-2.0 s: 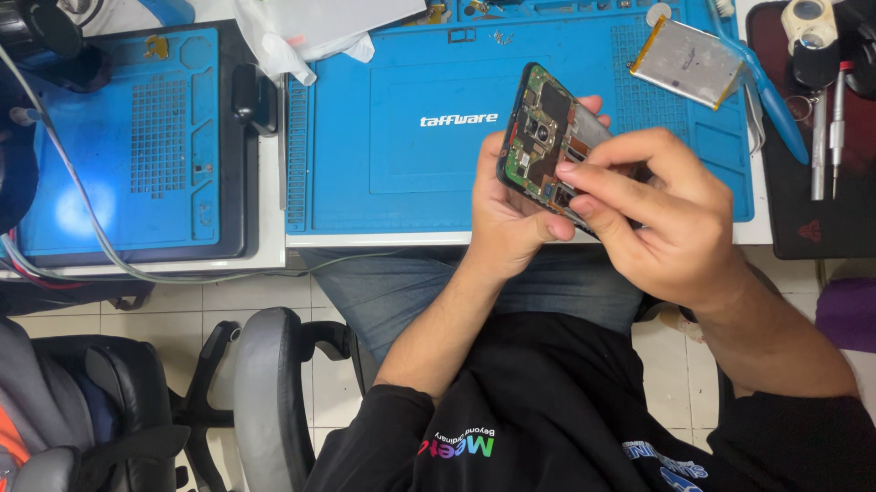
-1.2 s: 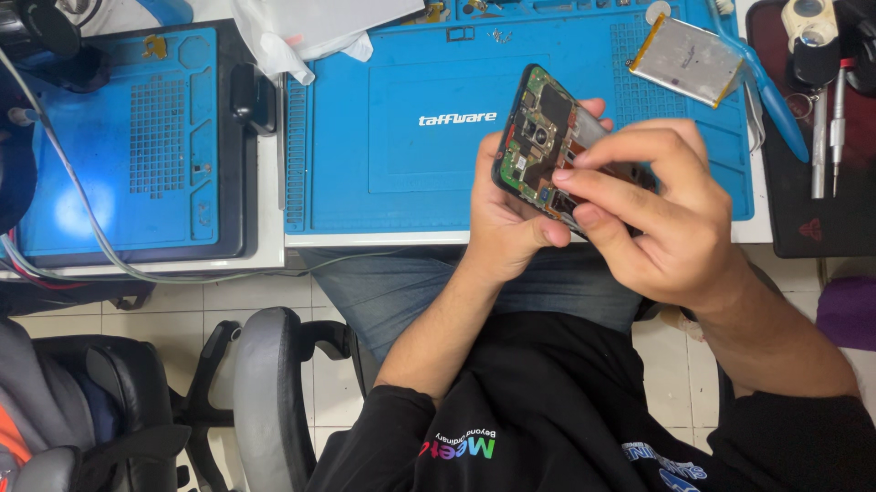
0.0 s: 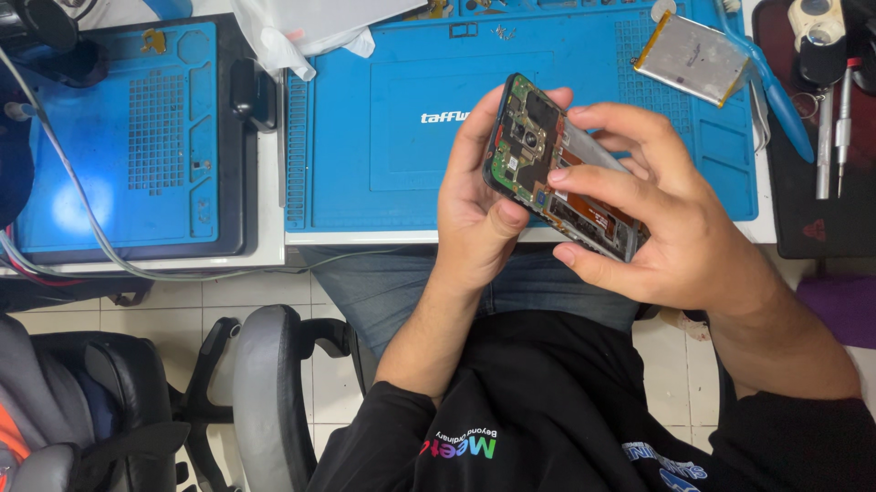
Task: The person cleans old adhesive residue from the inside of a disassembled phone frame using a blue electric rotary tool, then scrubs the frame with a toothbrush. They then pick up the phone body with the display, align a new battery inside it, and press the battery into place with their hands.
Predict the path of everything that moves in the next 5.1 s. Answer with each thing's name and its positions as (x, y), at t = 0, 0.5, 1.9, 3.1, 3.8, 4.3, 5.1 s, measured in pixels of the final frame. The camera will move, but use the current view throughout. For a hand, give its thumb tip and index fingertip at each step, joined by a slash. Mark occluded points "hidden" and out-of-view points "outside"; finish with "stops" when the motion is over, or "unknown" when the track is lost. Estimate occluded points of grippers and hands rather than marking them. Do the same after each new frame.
opened phone body with exposed circuit board: (567, 168) (564, 168) (579, 153) (494, 138) (510, 140) (516, 143) (528, 150)
silver phone battery with yellow edges: (691, 59) (691, 59) (691, 59) (790, 10) (542, 147) (533, 147) (548, 151)
left hand: (513, 215)/(507, 98) (515, 217)/(506, 97) (523, 192)/(522, 86) (453, 151)/(397, 83) (470, 155)/(416, 80) (480, 160)/(425, 83) (479, 168)/(414, 99)
right hand: (560, 256)/(553, 185) (557, 253)/(549, 188) (571, 219)/(562, 159) (796, 10)/outside (542, 192)/(525, 126) (527, 201)/(519, 142) (579, 162)/(594, 86)

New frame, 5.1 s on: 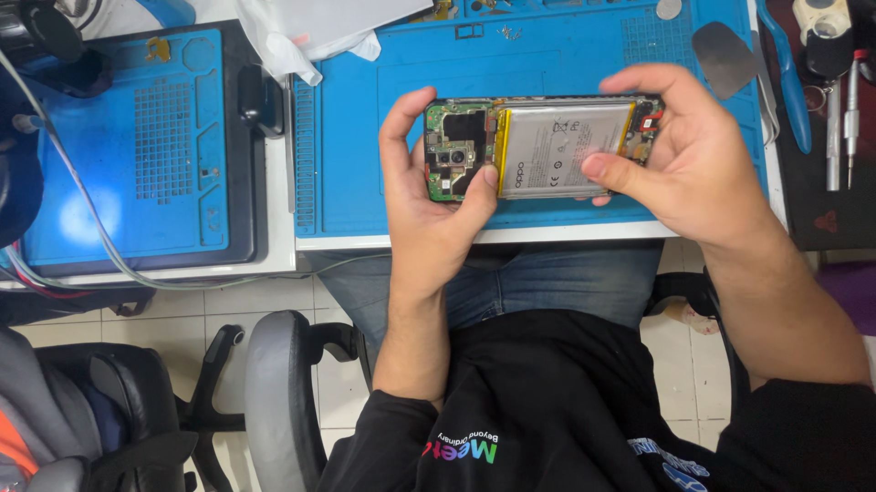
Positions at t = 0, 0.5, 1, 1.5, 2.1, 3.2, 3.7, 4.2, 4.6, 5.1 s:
opened phone body with exposed circuit board: (542, 149) (544, 151) (554, 165) (559, 172) (556, 172) (536, 164) (539, 163) (548, 151) (564, 168) (528, 140)
silver phone battery with yellow edges: (564, 150) (567, 151) (582, 166) (587, 172) (586, 175) (558, 170) (559, 167) (568, 158) (587, 173) (553, 158)
left hand: (493, 169)/(427, 102) (496, 174)/(429, 106) (523, 195)/(462, 118) (531, 198)/(477, 121) (526, 203)/(477, 124) (508, 196)/(444, 112) (511, 194)/(452, 111) (519, 178)/(464, 92) (529, 194)/(483, 103) (496, 162)/(457, 62)
right hand: (593, 160)/(605, 84) (596, 170)/(614, 79) (553, 214)/(535, 155) (550, 212)/(538, 154) (553, 216)/(551, 156) (542, 204)/(526, 142) (541, 217)/(519, 136) (556, 207)/(530, 121) (559, 166)/(550, 93) (557, 230)/(531, 91)

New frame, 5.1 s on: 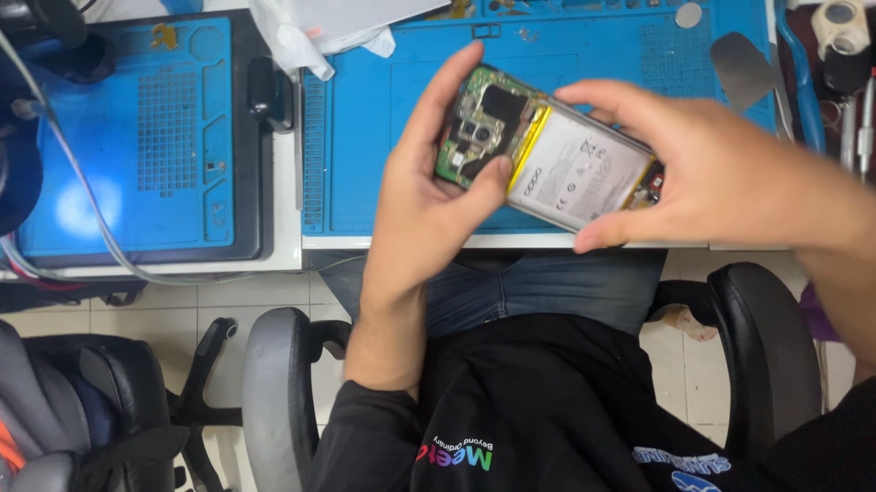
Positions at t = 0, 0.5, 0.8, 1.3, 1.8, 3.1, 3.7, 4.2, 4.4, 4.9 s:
opened phone body with exposed circuit board: (547, 148) (542, 114) (544, 129) (564, 142) (567, 152) (549, 114) (549, 144) (549, 145) (549, 149) (541, 147)
silver phone battery with yellow edges: (578, 168) (566, 148) (556, 166) (567, 187) (565, 194) (568, 145) (578, 184) (581, 182) (580, 186) (571, 186)
left hand: (514, 169)/(479, 65) (515, 139)/(461, 47) (515, 165)/(484, 84) (528, 185)/(496, 89) (529, 194)/(496, 101) (496, 152)/(481, 91) (528, 200)/(473, 79) (523, 202)/(486, 81) (521, 206)/(487, 85) (511, 205)/(478, 89)
right hand: (572, 239)/(551, 97) (562, 180)/(559, 108) (608, 142)/(595, 67) (618, 147)/(608, 53) (626, 131)/(607, 69) (517, 213)/(543, 100) (547, 250)/(555, 148) (550, 247)/(553, 142) (549, 247)/(550, 145) (535, 247)/(542, 155)

